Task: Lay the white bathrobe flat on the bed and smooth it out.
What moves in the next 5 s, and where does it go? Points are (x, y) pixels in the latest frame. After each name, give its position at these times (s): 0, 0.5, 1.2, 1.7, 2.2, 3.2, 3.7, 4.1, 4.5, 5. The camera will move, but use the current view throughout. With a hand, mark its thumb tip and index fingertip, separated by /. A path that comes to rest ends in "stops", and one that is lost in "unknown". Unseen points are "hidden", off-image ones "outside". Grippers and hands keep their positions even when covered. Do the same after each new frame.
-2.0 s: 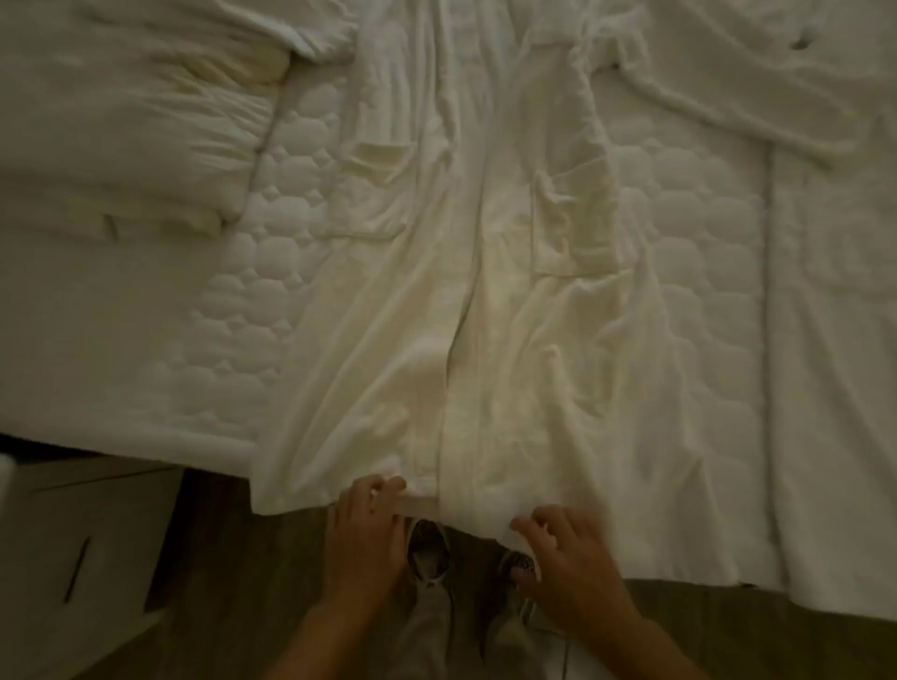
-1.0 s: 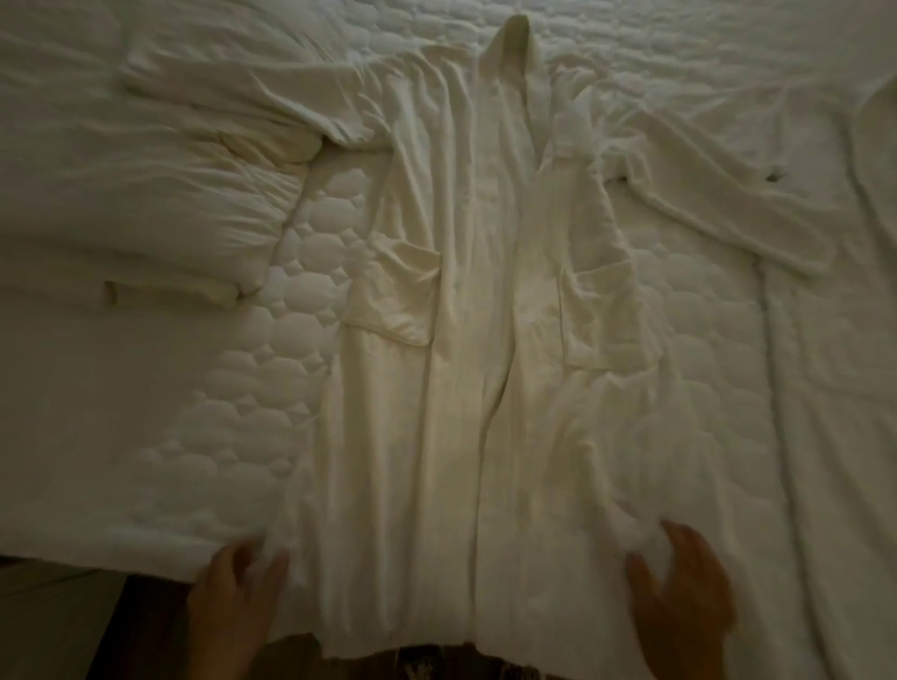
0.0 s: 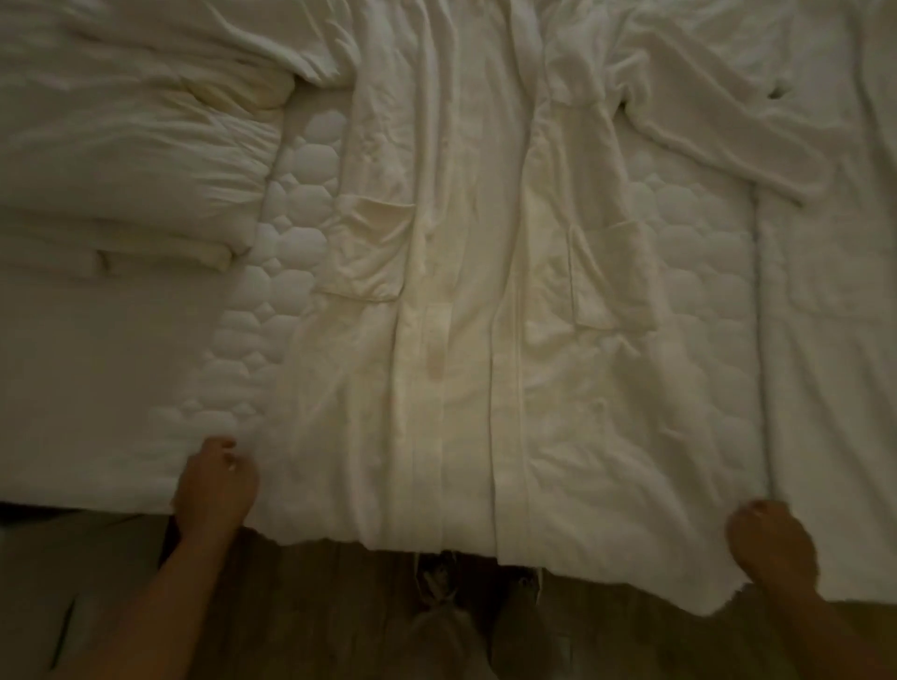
white bathrobe: (476, 259) (477, 236) (491, 202) (506, 208) (478, 212) (479, 238) (479, 265) (479, 263) (475, 255) (470, 247)
left hand: (241, 462)/(235, 454) (316, 200)/(311, 204) (389, 99)/(384, 100) (531, 66)/(525, 83) (496, 61)/(479, 87) (490, 392)/(493, 395) (499, 464)/(494, 468) (467, 552)/(467, 544) unknown
right hand: (735, 498)/(743, 504) (638, 192)/(633, 202) (661, 131)/(652, 148) (653, 145)/(644, 171) (632, 140)/(630, 167) (476, 454)/(493, 393) (495, 554)/(534, 499) (460, 609)/(485, 532) unknown

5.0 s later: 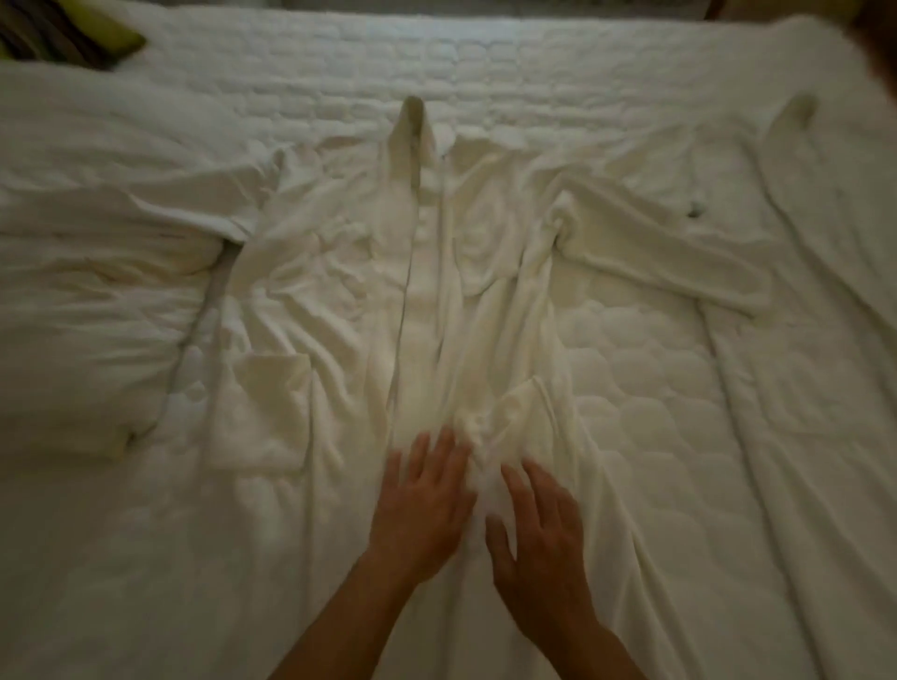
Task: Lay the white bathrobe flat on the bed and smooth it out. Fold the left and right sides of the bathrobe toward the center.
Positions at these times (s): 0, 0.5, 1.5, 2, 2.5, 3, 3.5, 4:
white bathrobe: (406, 393) (430, 288) hidden hidden hidden (390, 256) (313, 205) (285, 193)
left hand: (465, 494)/(458, 449) (491, 253)/(483, 240) unknown
right hand: (496, 515)/(509, 466) (606, 246)/(608, 279) unknown

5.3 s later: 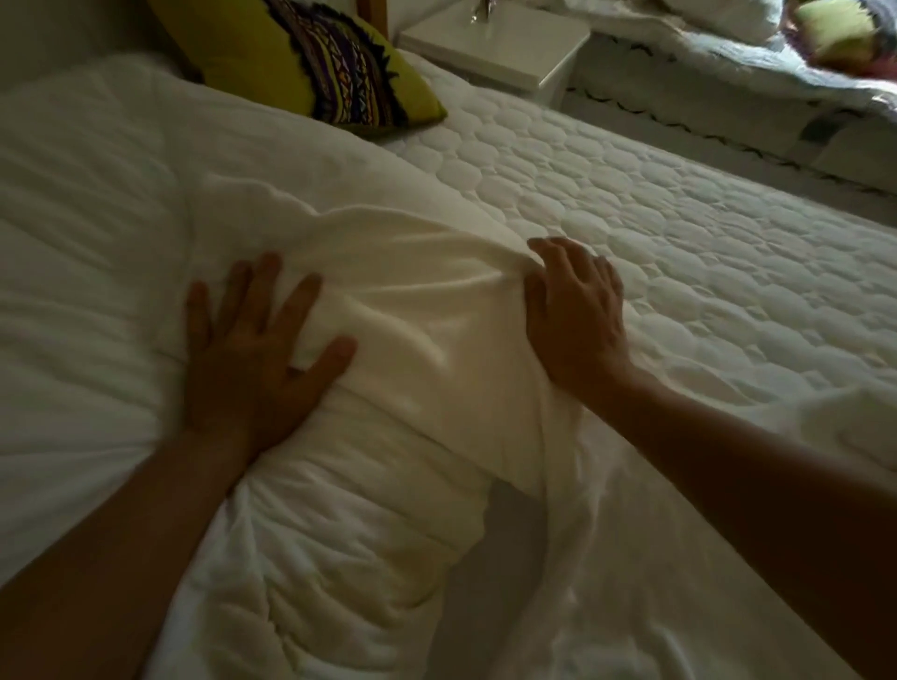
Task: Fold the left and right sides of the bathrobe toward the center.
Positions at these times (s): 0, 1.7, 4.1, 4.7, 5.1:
white bathrobe: (617, 505) outside (839, 619) outside outside
left hand: (348, 343)/(315, 283) (781, 576)/(740, 476) outside unknown
right hand: (529, 277)/(529, 252) outside outside outside outside

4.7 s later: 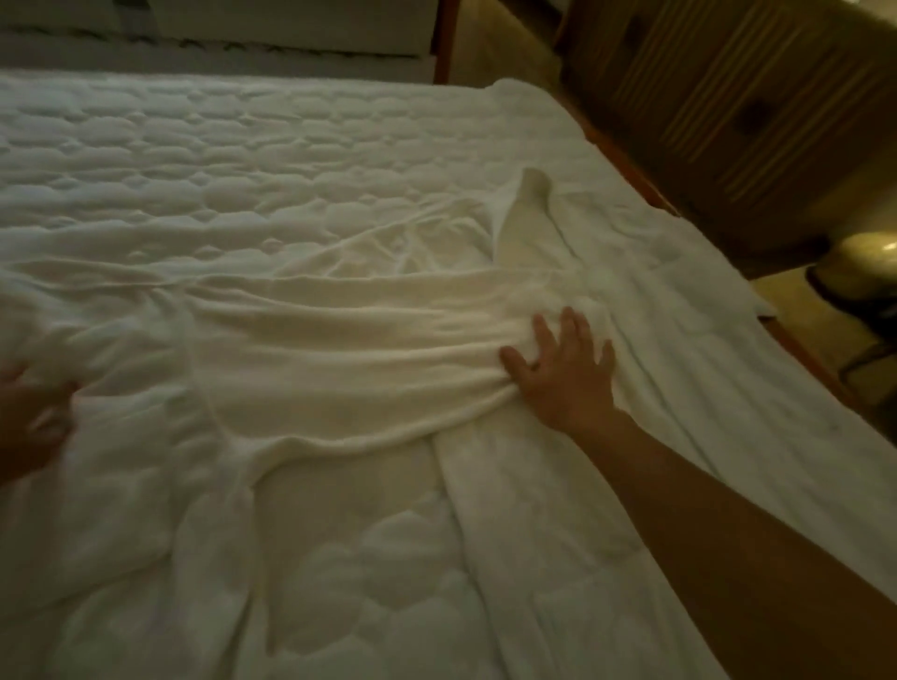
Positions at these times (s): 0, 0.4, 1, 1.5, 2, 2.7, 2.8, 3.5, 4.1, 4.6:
white bathrobe: (154, 491) (199, 482) outside hidden hidden hidden hidden outside outside outside
right hand: (514, 334)/(551, 312) (558, 323)/(575, 351) (325, 165)/(308, 153) unknown

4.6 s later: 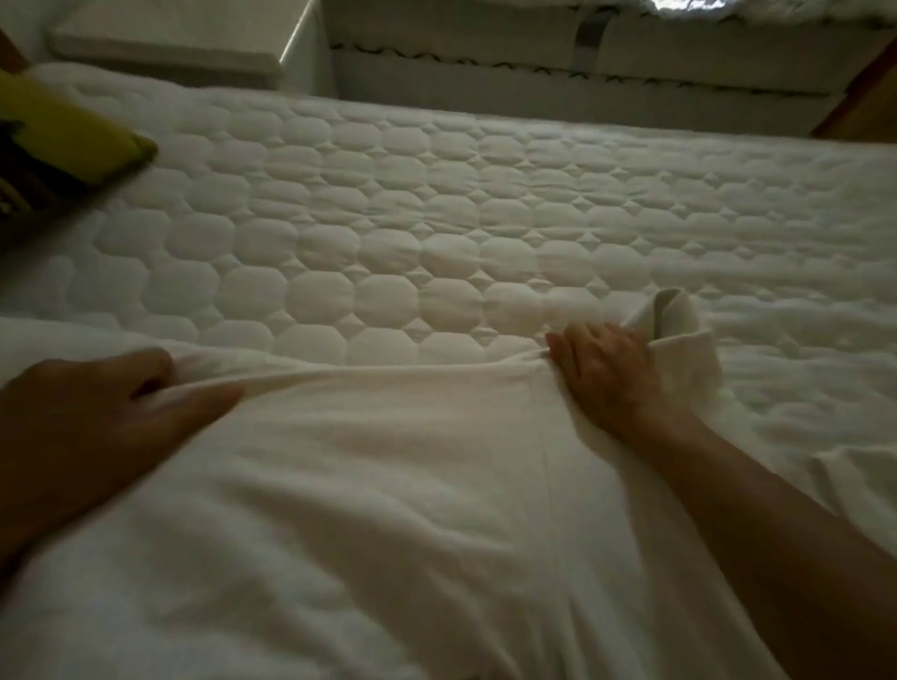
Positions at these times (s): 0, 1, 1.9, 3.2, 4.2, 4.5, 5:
white bathrobe: (547, 547) outside outside (596, 560) (581, 511) (594, 502) (594, 530)
left hand: (236, 395)/(189, 397) outside outside (503, 454)/(484, 388) (497, 448)/(483, 384) (500, 444)/(482, 382) (496, 445)/(476, 382)
right hand: (557, 336)/(575, 361) outside outside (717, 331)/(653, 298) (676, 341)/(643, 341) (658, 294)/(668, 305) (636, 296)/(625, 259)

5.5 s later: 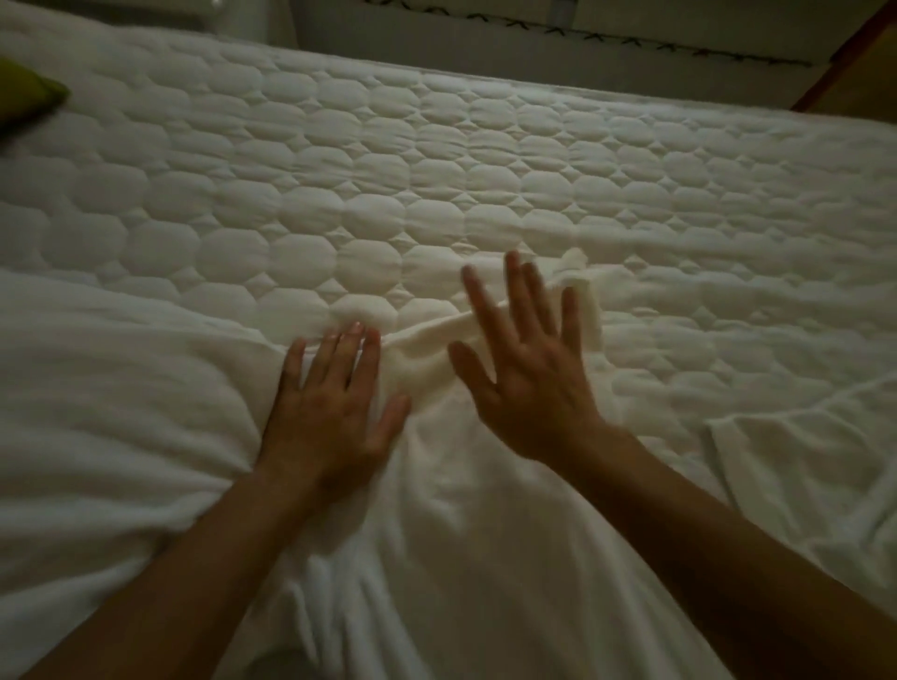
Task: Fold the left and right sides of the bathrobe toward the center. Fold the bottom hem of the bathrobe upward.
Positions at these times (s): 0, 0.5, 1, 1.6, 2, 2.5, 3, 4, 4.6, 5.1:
white bathrobe: (476, 547) (456, 611) outside outside outside hidden outside hidden hidden outside
left hand: (400, 400)/(370, 338) (397, 401)/(391, 339) (452, 529)/(439, 443) outside outside unknown
right hand: (460, 345)/(479, 271) (483, 350)/(509, 297) (524, 525)/(559, 456) outside unknown

